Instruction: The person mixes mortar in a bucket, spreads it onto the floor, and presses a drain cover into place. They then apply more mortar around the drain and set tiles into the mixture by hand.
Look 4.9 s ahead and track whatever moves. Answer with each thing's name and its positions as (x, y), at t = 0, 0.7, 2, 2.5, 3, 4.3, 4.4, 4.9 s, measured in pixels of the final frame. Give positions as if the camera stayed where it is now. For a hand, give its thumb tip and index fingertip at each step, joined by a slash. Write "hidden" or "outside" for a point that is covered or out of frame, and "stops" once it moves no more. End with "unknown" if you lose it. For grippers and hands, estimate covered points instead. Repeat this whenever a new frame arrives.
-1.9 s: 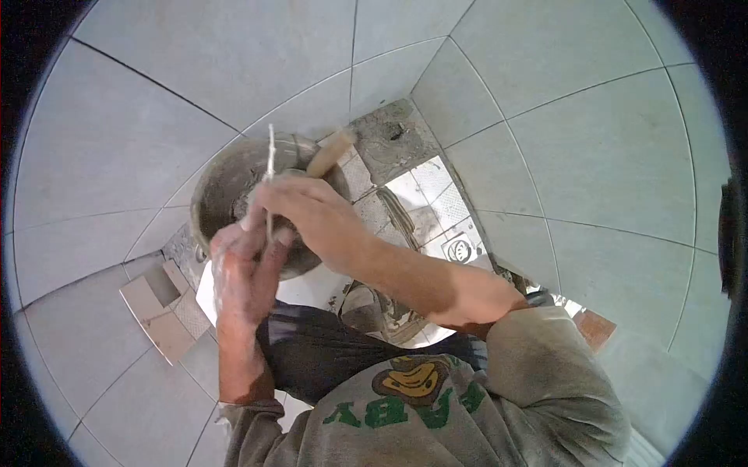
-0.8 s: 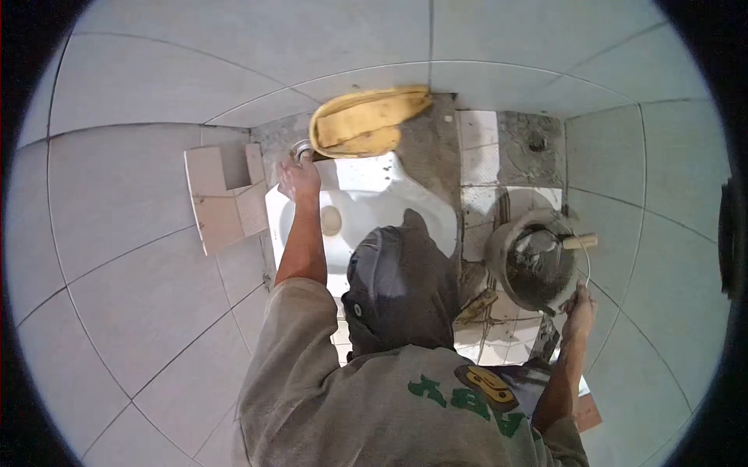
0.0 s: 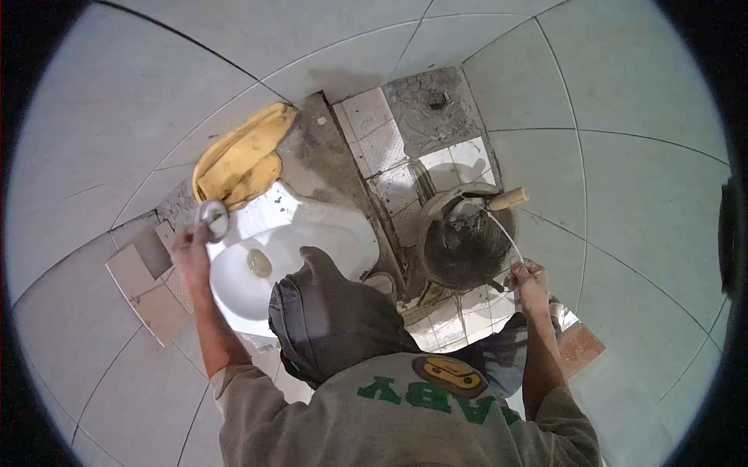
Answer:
round metal drain fitting: (213, 219) (399, 167) (434, 98) stops
gray mortar bucket: (467, 237) (459, 222) stops
wooden-handled trowel: (491, 204) (515, 174) stops
left hand: (202, 226)/(202, 232) (391, 164)/(382, 159) (349, 124)/(344, 120) stops
right hand: (515, 259)/(512, 278) (396, 194)/(412, 149) (427, 109)/(439, 93) (461, 92)/(461, 90) (431, 103)/(436, 103) stops

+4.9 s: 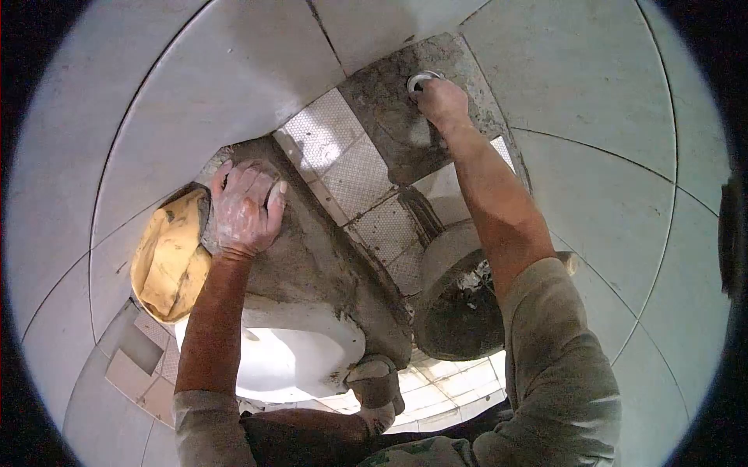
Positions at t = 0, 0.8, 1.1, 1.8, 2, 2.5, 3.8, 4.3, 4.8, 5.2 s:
right hand: (424, 97)/(426, 95) (420, 86)/(425, 77) (414, 92)/(419, 82) (411, 107)/(411, 88) (407, 107)/(405, 84) (402, 108)/(395, 85) (457, 102)/(452, 90) (455, 94)/(455, 94) (423, 126)/(410, 104) (425, 130)/(411, 105)

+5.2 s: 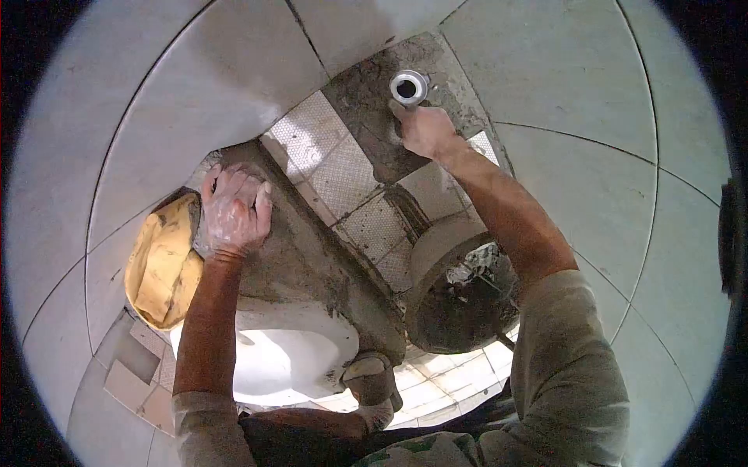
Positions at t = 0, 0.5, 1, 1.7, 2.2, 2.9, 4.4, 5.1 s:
right hand: (408, 128)/(393, 104) (401, 127)/(392, 102) (411, 129)/(408, 116) (416, 140)/(417, 136) (416, 131)/(416, 124) (435, 132)/(431, 120) (417, 135)/(419, 128) (399, 117)/(393, 98)

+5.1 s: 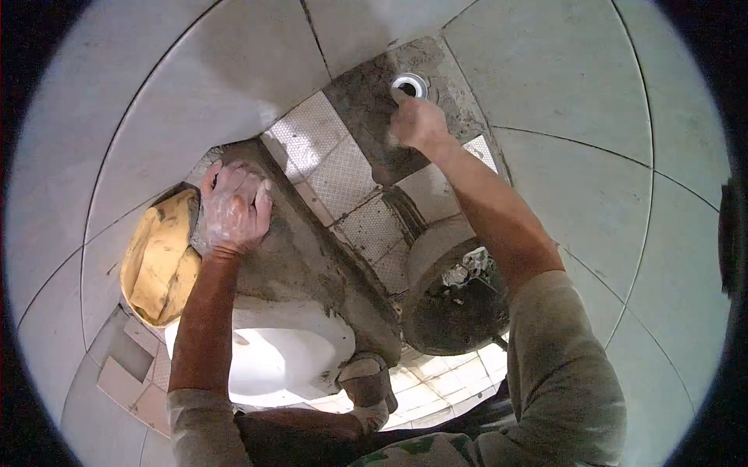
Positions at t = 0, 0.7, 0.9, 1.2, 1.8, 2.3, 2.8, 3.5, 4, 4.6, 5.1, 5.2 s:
right hand: (399, 119)/(394, 101) (398, 107)/(396, 95) (398, 108)/(394, 97) (405, 120)/(403, 111) (399, 113)/(391, 92) (406, 125)/(394, 104) (433, 131)/(425, 114) (441, 105)/(441, 101) (443, 107)/(443, 103) (441, 105)/(440, 97) (442, 110)/(443, 109) (443, 108)/(444, 107)

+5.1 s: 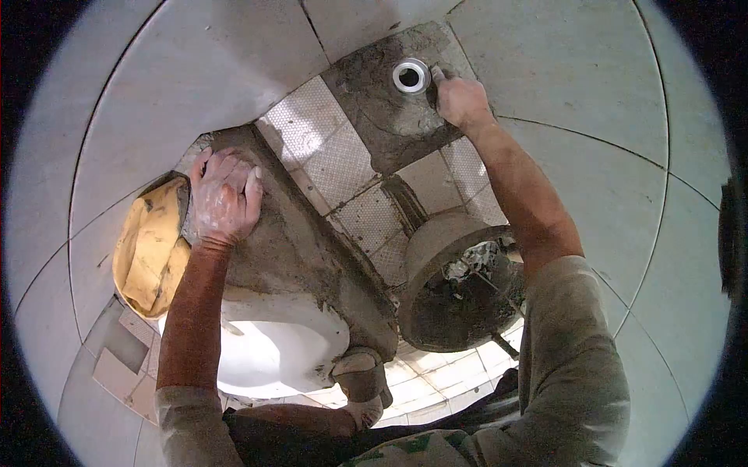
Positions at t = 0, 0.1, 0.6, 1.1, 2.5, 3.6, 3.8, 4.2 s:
right hand: (446, 97)/(447, 97) (447, 95)/(448, 95) (424, 90)/(414, 73) (411, 87)/(401, 78) (415, 93)/(415, 89) (417, 87)/(416, 81) stops

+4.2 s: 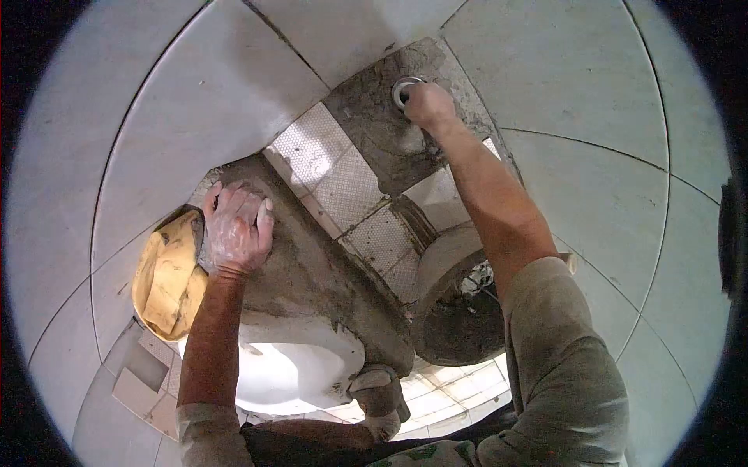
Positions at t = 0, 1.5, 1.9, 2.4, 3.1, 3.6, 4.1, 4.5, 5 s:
round metal drain fitting: (408, 93) (410, 97) (410, 97) (407, 95) (310, 278) (273, 282) stops
wooden-handled trowel: (565, 263) (565, 263) (565, 263) (565, 263) (565, 263) (565, 263) (565, 263) (505, 287) (518, 312)
right hand: (412, 106)/(410, 100) (461, 86)/(454, 79) (430, 106)/(422, 92) (411, 109)/(413, 103) (334, 311)/(318, 296) (393, 362)/(382, 346) (563, 282)/(581, 243) (516, 295)/(526, 282) (535, 335)/(541, 305)

